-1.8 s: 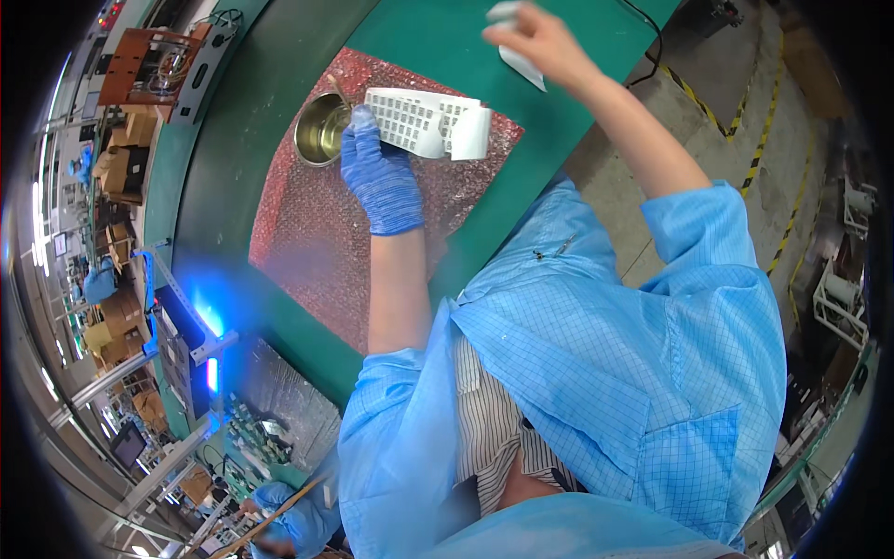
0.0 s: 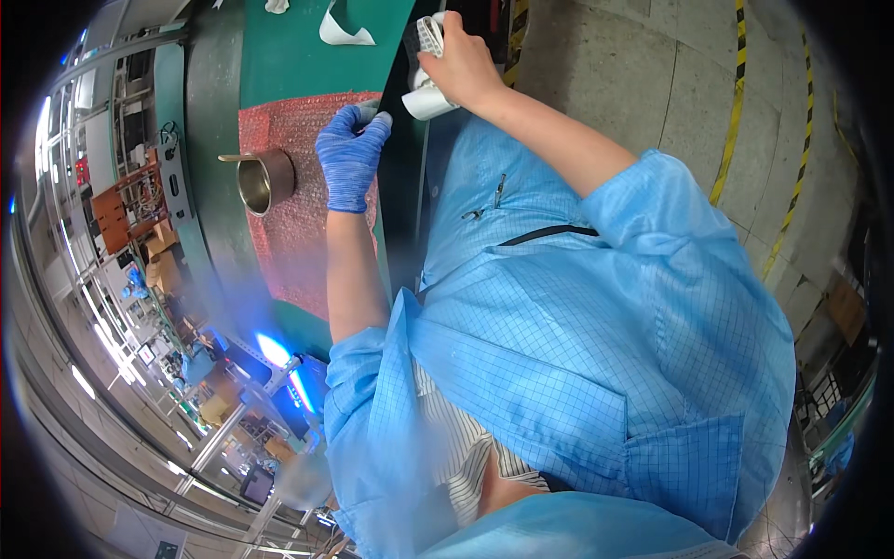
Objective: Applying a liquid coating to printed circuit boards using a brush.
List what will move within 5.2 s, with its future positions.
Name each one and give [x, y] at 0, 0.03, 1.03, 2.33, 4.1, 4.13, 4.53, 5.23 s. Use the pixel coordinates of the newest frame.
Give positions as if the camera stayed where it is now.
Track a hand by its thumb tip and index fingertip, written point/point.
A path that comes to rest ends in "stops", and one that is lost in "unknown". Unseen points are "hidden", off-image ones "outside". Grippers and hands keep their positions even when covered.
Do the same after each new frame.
white backing paper strip: [339, 31] [339, 31] [339, 31] [339, 31] [293, 7] [291, 8] outside outside
left hand: [386, 113]/[378, 114] [387, 114]/[380, 115] [428, 121]/[410, 112] [359, 337]/[350, 349] [355, 337]/[349, 345] [354, 337]/[349, 345] [354, 352]/[355, 352] [340, 333]/[339, 339]
right hand: [416, 54]/[441, 35] [414, 52]/[437, 33] outside outside outside outside outside outside

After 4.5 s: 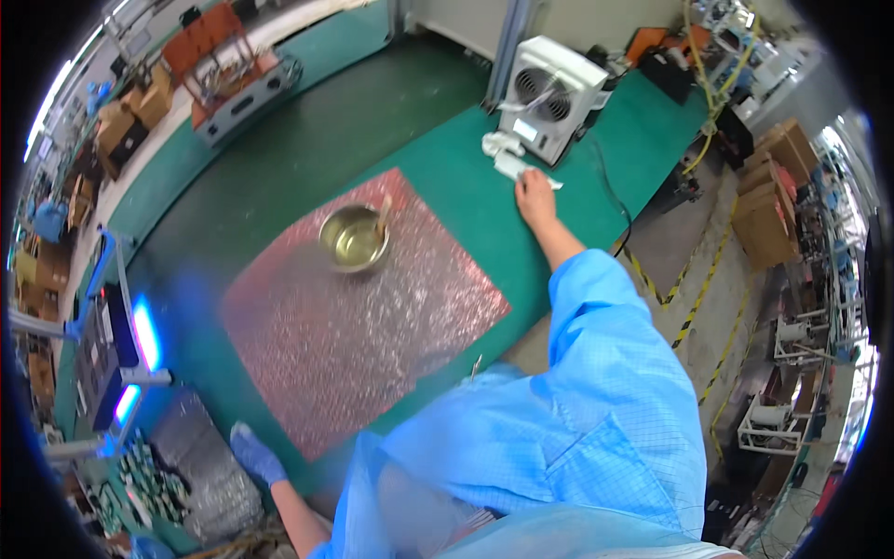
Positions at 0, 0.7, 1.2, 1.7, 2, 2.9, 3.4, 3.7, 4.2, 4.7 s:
white backing paper strip: [520, 170] [542, 171] [536, 177] stops
left hand: [242, 426]/[237, 425] [247, 401]/[237, 403] [248, 404]/[237, 405] [252, 402]/[241, 400] [238, 381]/[224, 384] [231, 368]/[222, 373] [225, 371]/[212, 377] [229, 370]/[220, 375] stops
right hand: [521, 182]/[527, 178] [550, 181]/[552, 178] [557, 186]/[561, 181] [555, 183]/[560, 178] [515, 185]/[508, 174] [483, 163]/[482, 156] stops

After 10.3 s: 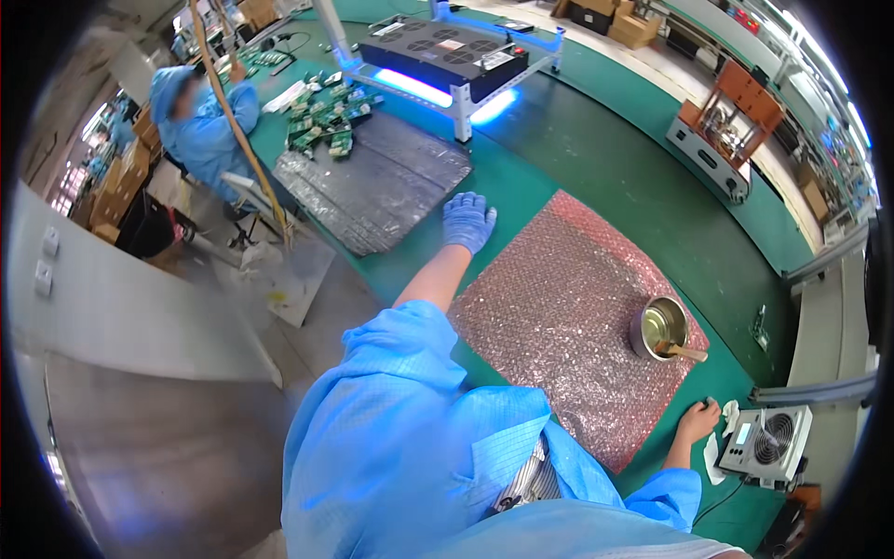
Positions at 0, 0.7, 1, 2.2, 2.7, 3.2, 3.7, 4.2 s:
left hand: [493, 212]/[481, 199] [493, 211]/[482, 198] [493, 211]/[481, 198] [496, 213]/[483, 205] [487, 208]/[473, 197] [482, 202]/[467, 191] stops

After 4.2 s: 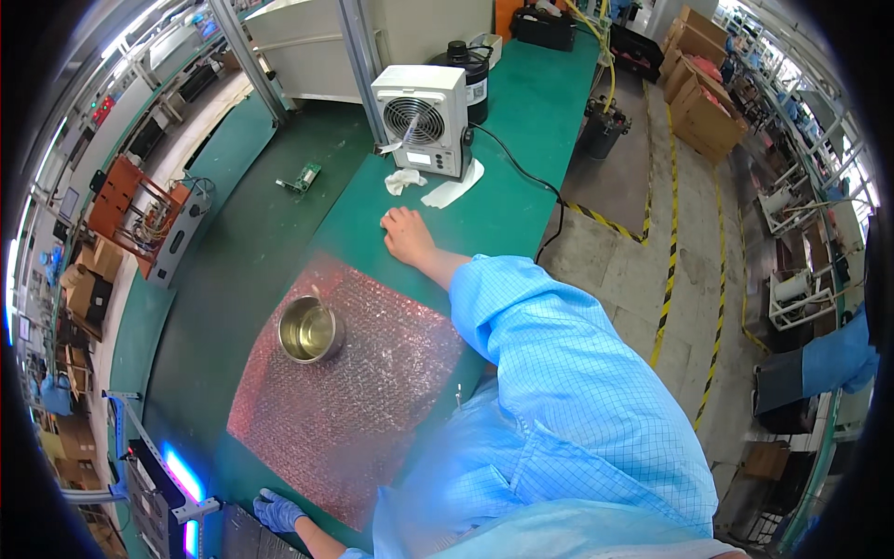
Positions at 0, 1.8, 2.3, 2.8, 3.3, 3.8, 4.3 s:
right hand: [390, 234]/[388, 226] [390, 234]/[386, 224] [386, 232]/[383, 226] [392, 209]/[390, 200] [394, 204]/[393, 197] stops

